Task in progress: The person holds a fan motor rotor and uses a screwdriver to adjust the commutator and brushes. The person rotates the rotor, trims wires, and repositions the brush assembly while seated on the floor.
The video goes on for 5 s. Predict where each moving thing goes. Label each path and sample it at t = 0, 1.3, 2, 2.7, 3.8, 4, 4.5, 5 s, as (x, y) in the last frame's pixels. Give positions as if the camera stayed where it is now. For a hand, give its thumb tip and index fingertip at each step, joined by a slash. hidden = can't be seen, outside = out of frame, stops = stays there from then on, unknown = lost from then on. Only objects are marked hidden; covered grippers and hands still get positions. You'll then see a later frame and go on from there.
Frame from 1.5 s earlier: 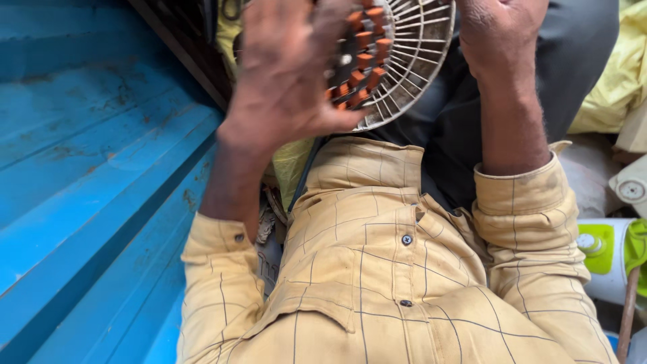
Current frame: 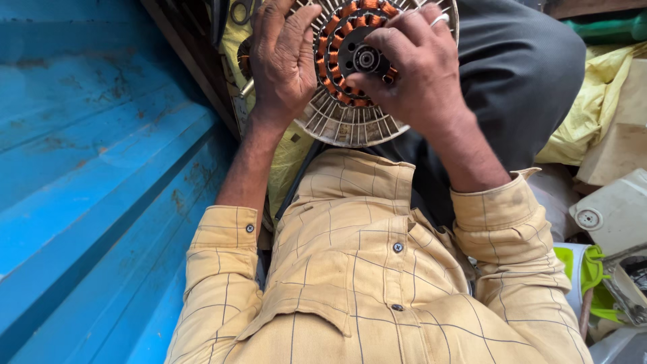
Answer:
left hand: (311, 27)/(315, 6) (344, 74)/outside (350, 72)/(337, 1) (355, 65)/outside (295, 53)/outside (296, 52)/outside (300, 38)/outside (300, 39)/outside
right hand: (356, 77)/(377, 36) (410, 31)/(418, 13) (389, 27)/(393, 9) (390, 33)/(396, 10) (399, 52)/(406, 26) (398, 51)/(405, 25) (382, 76)/(404, 19) (367, 83)/(402, 18)

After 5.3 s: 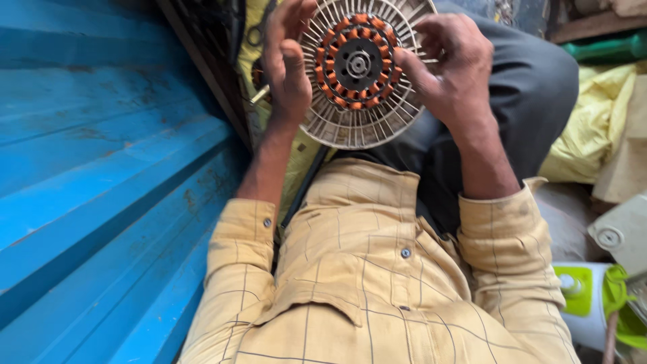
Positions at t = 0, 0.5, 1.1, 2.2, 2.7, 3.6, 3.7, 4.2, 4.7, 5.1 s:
left hand: (295, 52)/(304, 4) (335, 90)/(313, 53) (356, 114)/(341, 59) (346, 110)/(319, 51) stops
right hand: (396, 56)/(419, 34) (390, 77)/(404, 48) (392, 76)/(406, 48) (389, 68)/(404, 41) (389, 47)/(381, 20) (408, 49)/(409, 44) (405, 48)/(408, 43) (408, 48)/(408, 44) stops

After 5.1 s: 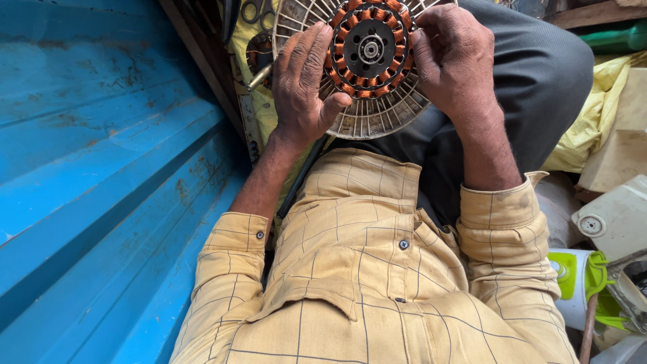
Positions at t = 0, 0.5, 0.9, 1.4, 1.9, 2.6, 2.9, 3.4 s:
fan motor rotor with copper coils: (370, 47) (370, 47) (369, 47) (368, 45) (368, 50) (373, 47) (399, 77) (407, 47)
left hand: (347, 101)/(327, 34) (347, 101)/(327, 33) (347, 100)/(327, 33) (347, 96)/(327, 28) (375, 75)/(347, 20) (388, 98)/(364, 3) (385, 110)/(413, 76) (342, 59)/outside
right hand: (419, 33)/(419, 28) (418, 32)/(420, 29) (418, 32)/(419, 27) (418, 33)/(419, 26) (416, 37)/(419, 32) (400, 38)/(413, 16) (400, 70)/(402, 32) (420, 37)/(440, 10)

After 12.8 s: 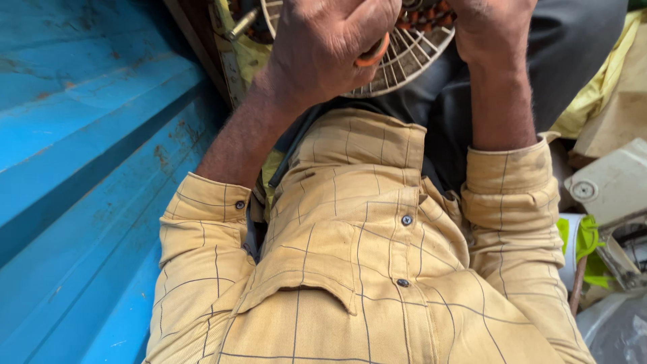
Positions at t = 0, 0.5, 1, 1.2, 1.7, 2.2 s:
fan motor rotor with copper coils: hidden hidden outside outside outside (399, 0)
orange-handled scissors: (376, 45) (384, 25) (391, 6) (373, 13) (337, 15) (369, 38)

